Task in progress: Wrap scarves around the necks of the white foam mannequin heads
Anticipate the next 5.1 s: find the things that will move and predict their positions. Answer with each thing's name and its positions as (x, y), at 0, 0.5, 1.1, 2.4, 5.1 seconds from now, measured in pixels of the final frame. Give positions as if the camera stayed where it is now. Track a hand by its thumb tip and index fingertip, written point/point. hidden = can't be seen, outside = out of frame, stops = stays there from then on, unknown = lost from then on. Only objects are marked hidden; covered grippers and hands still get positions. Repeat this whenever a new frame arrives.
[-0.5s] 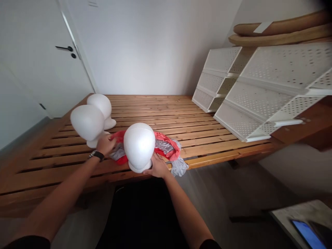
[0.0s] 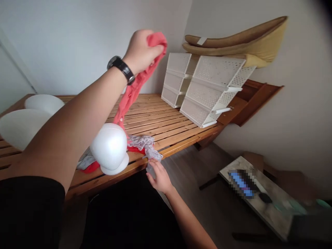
white foam mannequin head: (109, 147) (109, 147) (109, 147) (109, 147) (100, 148)
coral pink scarf: (136, 86) (225, 248) (155, 208) (107, 180) hidden
left hand: (153, 38)/(146, 55) outside (148, 216)/(145, 236) (109, 171)/(113, 177) unknown

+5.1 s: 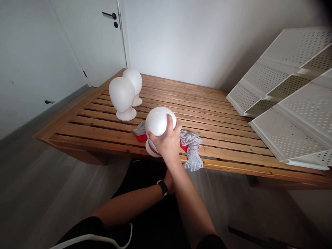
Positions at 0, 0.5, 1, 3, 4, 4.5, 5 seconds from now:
white foam mannequin head: (160, 127) (160, 129) (162, 132) hidden (202, 95) stops
white foam mannequin head: (122, 97) (122, 97) (122, 97) (122, 97) (122, 97) (119, 98) (143, 116)
coral pink scarf: hidden (166, 170) (161, 175) hidden (192, 112) stops
right hand: (152, 134)/(169, 116) (154, 138)/(173, 120) (153, 155)/(166, 142) unknown

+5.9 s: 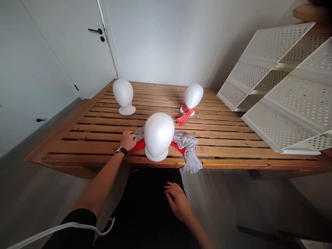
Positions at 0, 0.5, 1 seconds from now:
left hand: (138, 137)/(137, 136) (137, 135)/(136, 138) (146, 97)/(140, 102)
right hand: (168, 194)/(164, 195) (167, 195)/(164, 196) (173, 190)/(170, 186)

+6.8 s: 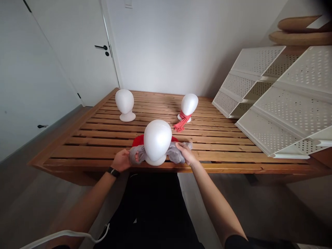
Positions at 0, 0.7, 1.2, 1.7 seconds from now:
light grey scarf: (175, 153) (170, 173) (164, 170) (157, 165)
left hand: (132, 151)/(136, 151) (160, 168)/(162, 162) (166, 161)/(165, 159) (159, 161)/(159, 157)

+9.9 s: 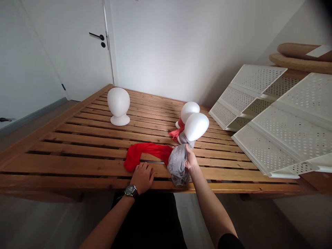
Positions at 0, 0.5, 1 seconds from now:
light grey scarf: (178, 163) (169, 140) hidden
right hand: (184, 145)/(179, 146) (170, 130)/(169, 131) unknown

